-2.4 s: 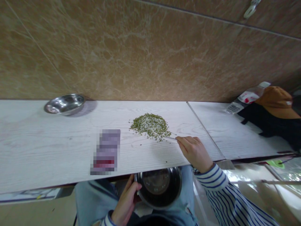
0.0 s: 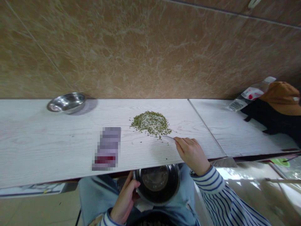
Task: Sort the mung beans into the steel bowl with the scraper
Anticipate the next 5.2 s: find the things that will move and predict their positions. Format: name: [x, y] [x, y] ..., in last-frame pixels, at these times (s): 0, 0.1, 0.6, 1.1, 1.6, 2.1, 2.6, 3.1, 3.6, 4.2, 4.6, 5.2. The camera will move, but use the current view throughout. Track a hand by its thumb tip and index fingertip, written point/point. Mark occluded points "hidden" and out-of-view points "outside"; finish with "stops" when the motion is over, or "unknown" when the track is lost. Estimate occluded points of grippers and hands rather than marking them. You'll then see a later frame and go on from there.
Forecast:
large steel bowl: [157, 183] [156, 183] [156, 183] [156, 183] [154, 184] [153, 184] [150, 185] [150, 185] [158, 185] stops
thin metal scraper: [169, 139] [168, 139] [166, 139] [166, 139] [164, 140] [161, 141] [155, 143] [146, 145] [166, 139] [167, 144] [169, 148] [165, 146]
left hand: [139, 182]/[138, 168] [138, 182]/[138, 168] [138, 181]/[137, 167] [138, 181]/[138, 167] [136, 183]/[135, 168] [135, 183]/[134, 168] [131, 185]/[131, 169] [131, 186]/[132, 170] [140, 184]/[140, 169] stops
right hand: [176, 143]/[174, 140] [176, 143]/[173, 140] [175, 143]/[172, 140] [176, 144]/[171, 141] [173, 145]/[169, 142] [172, 145]/[167, 142] [164, 144]/[160, 142] [155, 145]/[152, 146] [176, 143]/[172, 141] [178, 149]/[174, 145] [179, 153]/[174, 149] [174, 153]/[170, 148]

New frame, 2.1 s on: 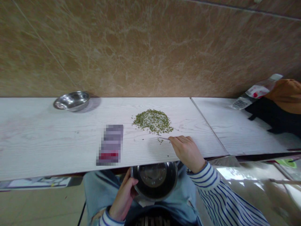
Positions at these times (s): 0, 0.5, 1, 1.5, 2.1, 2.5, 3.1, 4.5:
large steel bowl: [155, 180] [152, 181] [152, 181] [160, 181] [162, 182] [162, 183] [160, 182] [158, 181]
thin metal scraper: [163, 139] [157, 140] [148, 143] [168, 136] [169, 141] [171, 146] [167, 144] [170, 145]
left hand: [137, 179]/[137, 164] [134, 180]/[133, 165] [134, 182]/[134, 166] [142, 180]/[142, 166] [144, 182]/[145, 167] [144, 182]/[145, 167] [142, 181]/[143, 167] [141, 180]/[141, 166]
right hand: [174, 143]/[169, 140] [166, 141]/[162, 140] [157, 142]/[154, 143] [178, 140]/[174, 139] [179, 146]/[175, 143] [181, 150]/[176, 146] [176, 150]/[172, 146] [181, 149]/[176, 146]

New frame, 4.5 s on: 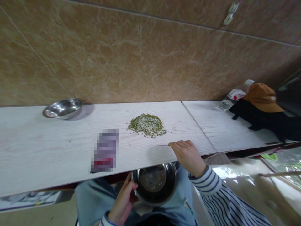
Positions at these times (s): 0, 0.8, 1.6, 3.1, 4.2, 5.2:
large steel bowl: [154, 183] [155, 177] [153, 179] [155, 180] [157, 178] [161, 180]
thin metal scraper: [164, 146] [158, 121] [142, 122] [151, 126] [170, 124] [171, 133]
pile of mung beans and rice: [147, 125] [146, 122] [141, 123] [144, 124] stops
left hand: [137, 182]/[137, 170] [139, 174]/[138, 173] [135, 176]/[137, 171] [137, 178]/[138, 169] [141, 176]/[141, 170] [144, 178]/[143, 167]
right hand: [174, 148]/[169, 146] [163, 122]/[161, 121] [149, 123]/[145, 125] [158, 128]/[154, 128] [177, 126]/[174, 125] [180, 139]/[176, 136]

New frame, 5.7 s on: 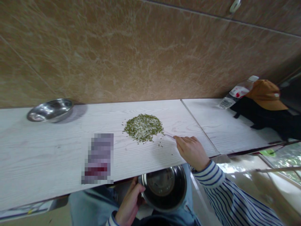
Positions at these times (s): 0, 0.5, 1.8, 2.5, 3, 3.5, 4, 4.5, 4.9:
large steel bowl: [163, 188] [161, 187] [159, 189] [157, 189] [157, 189] [157, 189] [156, 189] stops
thin metal scraper: [169, 136] [168, 137] [158, 141] [156, 141] [157, 142] [157, 141] [155, 142] [153, 142] [150, 142]
left hand: [143, 187]/[143, 172] [142, 186]/[141, 172] [140, 189]/[140, 173] [138, 188]/[137, 173] [138, 189]/[137, 173] [137, 189]/[137, 174] [136, 189]/[136, 174] stops
right hand: [179, 141]/[174, 137] [178, 141]/[173, 137] [170, 145]/[164, 141] [167, 144]/[162, 141] [167, 145]/[162, 142] [168, 144]/[163, 141] [165, 144]/[160, 141] [163, 144]/[158, 141] [161, 144]/[155, 141]

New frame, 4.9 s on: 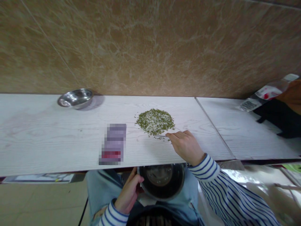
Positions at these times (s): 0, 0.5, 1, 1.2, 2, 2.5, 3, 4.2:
thin metal scraper: [161, 136] [158, 133] [157, 133] [155, 133] [151, 138] [157, 151] [170, 139] [163, 145]
left hand: [143, 178]/[143, 164] [141, 179]/[141, 163] [141, 178]/[141, 164] [140, 178]/[141, 163] [138, 179]/[138, 164] [139, 179]/[139, 164] [142, 180]/[142, 165] [142, 184]/[142, 167]
right hand: [172, 139]/[166, 136] [168, 138]/[164, 135] [166, 138]/[162, 135] [165, 138]/[160, 135] [161, 139]/[157, 138] [168, 147]/[162, 148] [181, 142]/[176, 139] [172, 155]/[167, 145]

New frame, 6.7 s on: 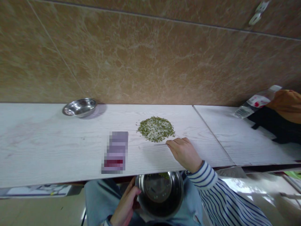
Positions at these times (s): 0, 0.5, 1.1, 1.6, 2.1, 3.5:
thin metal scraper: [161, 144] [156, 134] [161, 131] [163, 134] [164, 138] [172, 143]
right hand: [169, 146]/[167, 145] [163, 134]/[161, 134] [168, 132]/[165, 131] [170, 136]/[167, 134] [173, 140]/[170, 139] [181, 146]/[177, 144]

